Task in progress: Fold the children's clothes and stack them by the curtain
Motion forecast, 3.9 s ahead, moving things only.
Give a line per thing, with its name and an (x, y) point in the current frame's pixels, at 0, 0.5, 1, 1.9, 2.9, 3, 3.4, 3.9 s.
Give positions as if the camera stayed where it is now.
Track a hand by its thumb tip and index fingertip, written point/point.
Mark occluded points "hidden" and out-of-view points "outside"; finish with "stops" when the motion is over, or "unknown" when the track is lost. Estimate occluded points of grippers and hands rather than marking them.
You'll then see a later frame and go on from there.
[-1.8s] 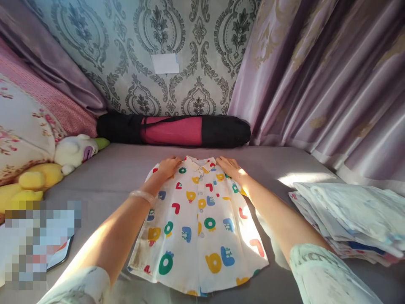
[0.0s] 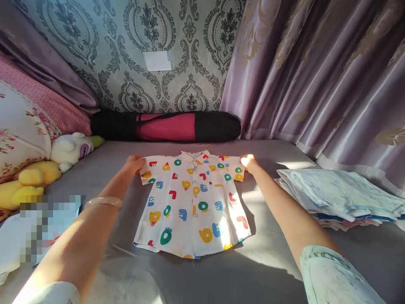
right hand: (240, 157)/(237, 157) (243, 163)/(240, 161) (212, 165)/(213, 157) (200, 161)/(204, 154) (239, 212)/(244, 223) (239, 217)/(246, 228) (239, 219)/(253, 227) (213, 184)/(213, 181)

